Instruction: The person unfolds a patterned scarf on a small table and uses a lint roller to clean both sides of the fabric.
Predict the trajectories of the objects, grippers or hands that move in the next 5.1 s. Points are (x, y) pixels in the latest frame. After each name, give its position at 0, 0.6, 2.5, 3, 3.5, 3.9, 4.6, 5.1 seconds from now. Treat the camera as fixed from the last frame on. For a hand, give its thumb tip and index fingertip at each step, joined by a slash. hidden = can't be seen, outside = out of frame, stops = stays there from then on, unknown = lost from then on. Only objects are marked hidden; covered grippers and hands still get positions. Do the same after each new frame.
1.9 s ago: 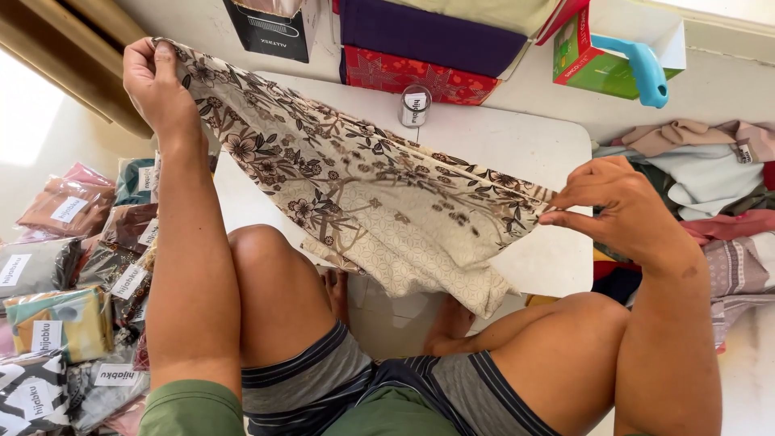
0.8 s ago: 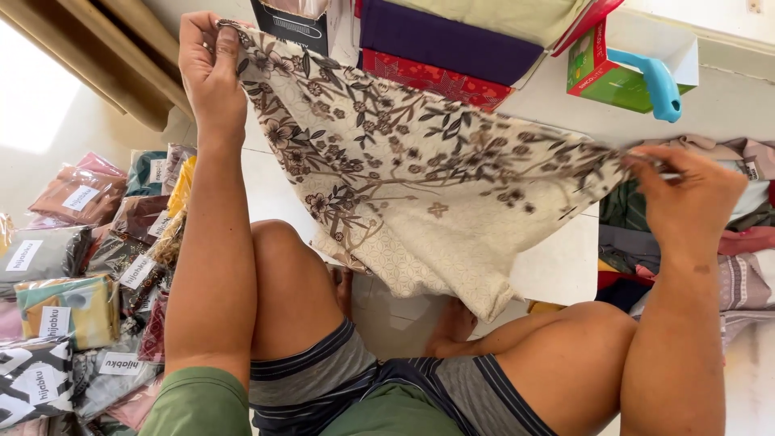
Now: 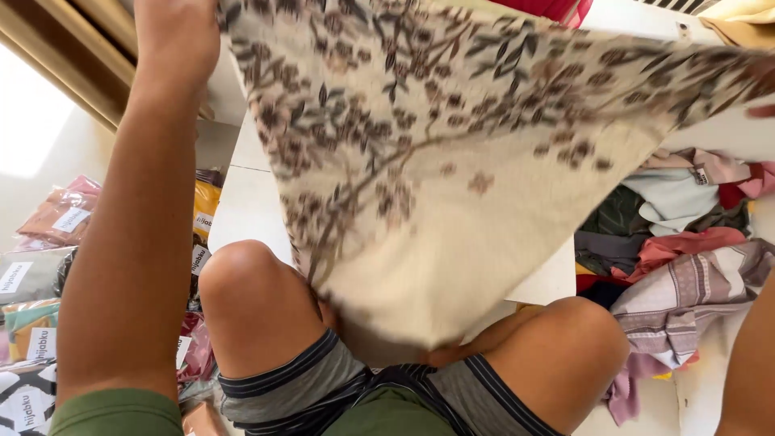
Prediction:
cream floral scarf: (424, 157) (429, 147) (423, 102) (417, 189) (402, 193) (402, 204) (408, 180) (414, 165)
left hand: outside (220, 107)/(231, 108) (135, 10)/outside (273, 174)/(268, 181) (255, 240)/(257, 242) (252, 249)/(254, 255) (303, 184)/(304, 162) (304, 175)/(308, 171)

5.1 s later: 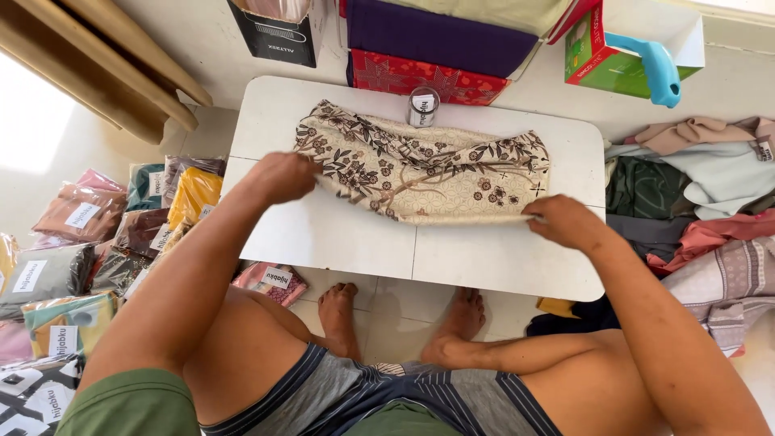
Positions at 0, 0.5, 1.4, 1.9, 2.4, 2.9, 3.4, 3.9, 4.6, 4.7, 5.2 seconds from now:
cream floral scarf: (421, 170) (453, 230) (415, 204) stops
blue-handled lint roller: (651, 63) (651, 63) (651, 63) (651, 63) (651, 63) (651, 63) (656, 25) (516, 212) (527, 206) (532, 164) (522, 210)
left hand: (308, 179)/(313, 174) (267, 157)/(270, 156) (292, 255)/(303, 248) (311, 201)/(317, 160) (323, 210)/(323, 151) (337, 199)/(333, 150) (344, 188)/(336, 154) (340, 184)/(330, 166) (330, 180)/(323, 161) stops
right hand: (534, 224)/(527, 217) (642, 209)/(632, 196) (548, 281)/(540, 272) (515, 238)/(519, 190) (497, 239)/(507, 178) (503, 182)/(510, 155) (664, 70)/(698, 15) (542, 221)/(543, 209) (555, 203)/(554, 196) (551, 184)/(553, 169) (545, 220)/(548, 209)

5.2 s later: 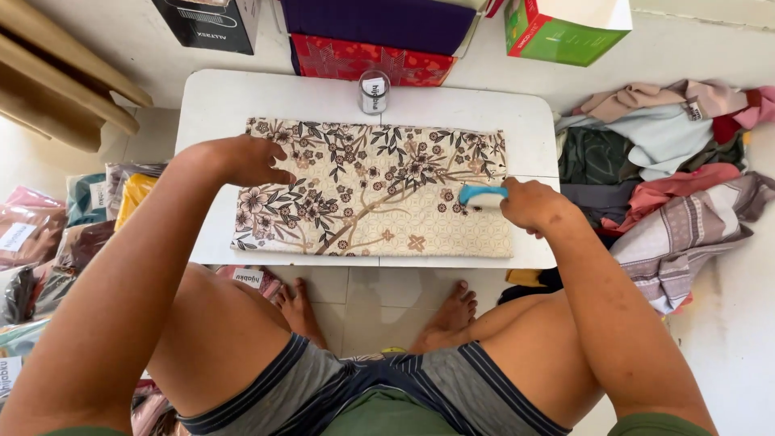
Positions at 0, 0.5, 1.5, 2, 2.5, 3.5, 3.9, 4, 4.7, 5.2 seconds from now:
blue-handled lint roller: (484, 195) (480, 212) (294, 160) (277, 157) (361, 164) (502, 152) (504, 185) (506, 173) (500, 229) (442, 196)
left hand: (290, 182)/(281, 162) (302, 196)/(292, 175) (260, 186)/(256, 182) (252, 177)/(255, 175) (262, 187)/(264, 177) (282, 177)/(281, 165) (281, 176)/(278, 164) (279, 177)/(276, 164) (257, 195)/(259, 189) (268, 181)/(264, 167)
right hand: (507, 203)/(510, 191) (509, 208)/(503, 197) (344, 158)/(314, 152) (322, 155)/(293, 150) (411, 164)/(381, 157) (515, 183)/(513, 162) (524, 205)/(521, 189) (521, 203)/(519, 184) (525, 223)/(517, 213) (480, 196)/(461, 187)

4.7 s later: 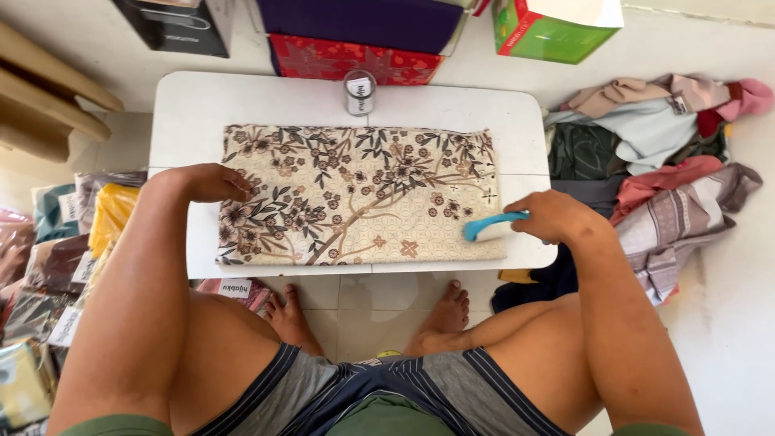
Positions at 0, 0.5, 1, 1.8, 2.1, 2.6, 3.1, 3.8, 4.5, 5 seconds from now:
blue-handled lint roller: (494, 225) (437, 192) (248, 184) (265, 190) (411, 192) (442, 197) (510, 226) (273, 246) (393, 234) (506, 222)
left hand: (243, 197)/(245, 191) (254, 182)/(249, 167) (255, 163)/(246, 157) (262, 163)/(251, 159) (271, 201)/(262, 195) (267, 190)/(258, 189) (265, 186)/(254, 176) (272, 168)/(262, 159) (266, 186)/(250, 183) (264, 174)/(253, 170)
right hand: (519, 218)/(511, 208) (474, 192)/(454, 183) (289, 180)/(265, 175) (309, 190)/(285, 182) (458, 201)/(434, 187) (489, 213)/(466, 195) (547, 236)/(524, 219) (311, 248)/(283, 242) (441, 245)/(416, 233) (549, 244)/(528, 220)

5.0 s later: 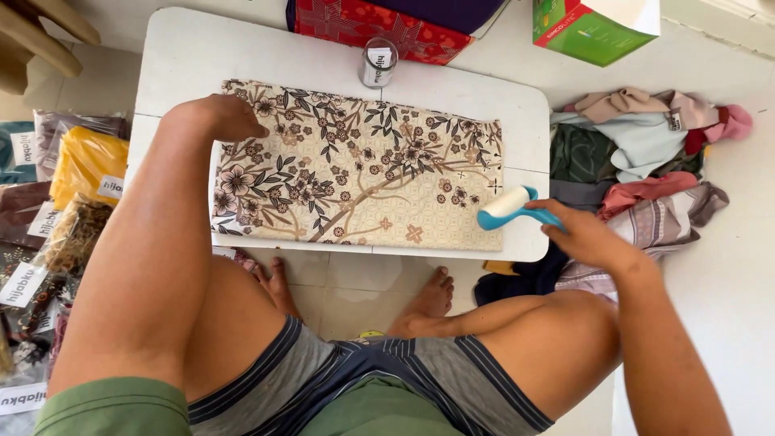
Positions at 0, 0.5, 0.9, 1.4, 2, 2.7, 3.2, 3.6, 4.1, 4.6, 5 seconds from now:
blue-handled lint roller: (510, 208) (493, 132) (488, 173) (453, 144) (269, 114) (362, 123) (519, 171) (474, 175) (486, 177) (481, 225) (485, 224)
left hand: (262, 132)/(247, 126) (263, 140)/(251, 130) (263, 137)/(250, 126) (244, 136)/(232, 126) (236, 124)/(217, 115) (230, 144)/(224, 132) (251, 139)/(237, 120) (261, 156)/(255, 139) (244, 183)/(244, 175) (245, 161)/(240, 150) (248, 161)/(246, 146)
right hand: (549, 234)/(532, 208) (512, 150)/(514, 133) (516, 174)/(517, 167) (493, 147)/(477, 135) (306, 110)/(282, 100) (416, 135)/(391, 117) (557, 183)/(543, 164) (501, 180)/(500, 169) (506, 187)/(507, 176) (500, 216)/(501, 209) (502, 216)/(507, 208)

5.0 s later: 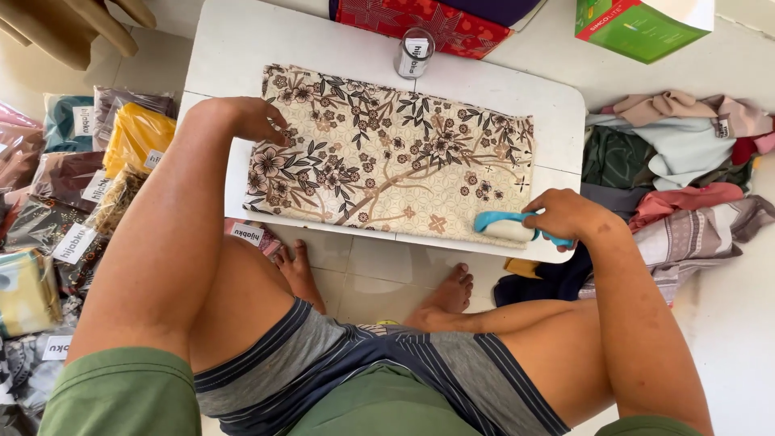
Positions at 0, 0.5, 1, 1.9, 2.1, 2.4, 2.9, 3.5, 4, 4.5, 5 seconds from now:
blue-handled lint roller: (509, 226) (508, 201) (511, 149) (455, 212) (373, 207) (268, 191) (263, 190) (510, 198) (349, 148) (300, 134) (508, 166)
left hand: (282, 146)/(279, 132) (284, 146)/(277, 130) (285, 146)/(279, 130) (289, 137)/(278, 121) (291, 133)/(280, 111) (287, 130)/(281, 107) (287, 131)/(280, 107) (278, 141)/(269, 130) (274, 107)/(270, 97) (266, 124)/(273, 106) (274, 137)/(276, 121)
right hand: (527, 219)/(533, 212) (529, 201)/(530, 194) (527, 173)/(529, 156) (494, 223)/(467, 207) (407, 217)/(384, 202) (303, 208)/(286, 188) (289, 204)/(278, 185) (542, 208)/(527, 192) (368, 152)/(362, 137) (333, 142)/(318, 126) (540, 174)/(528, 159)

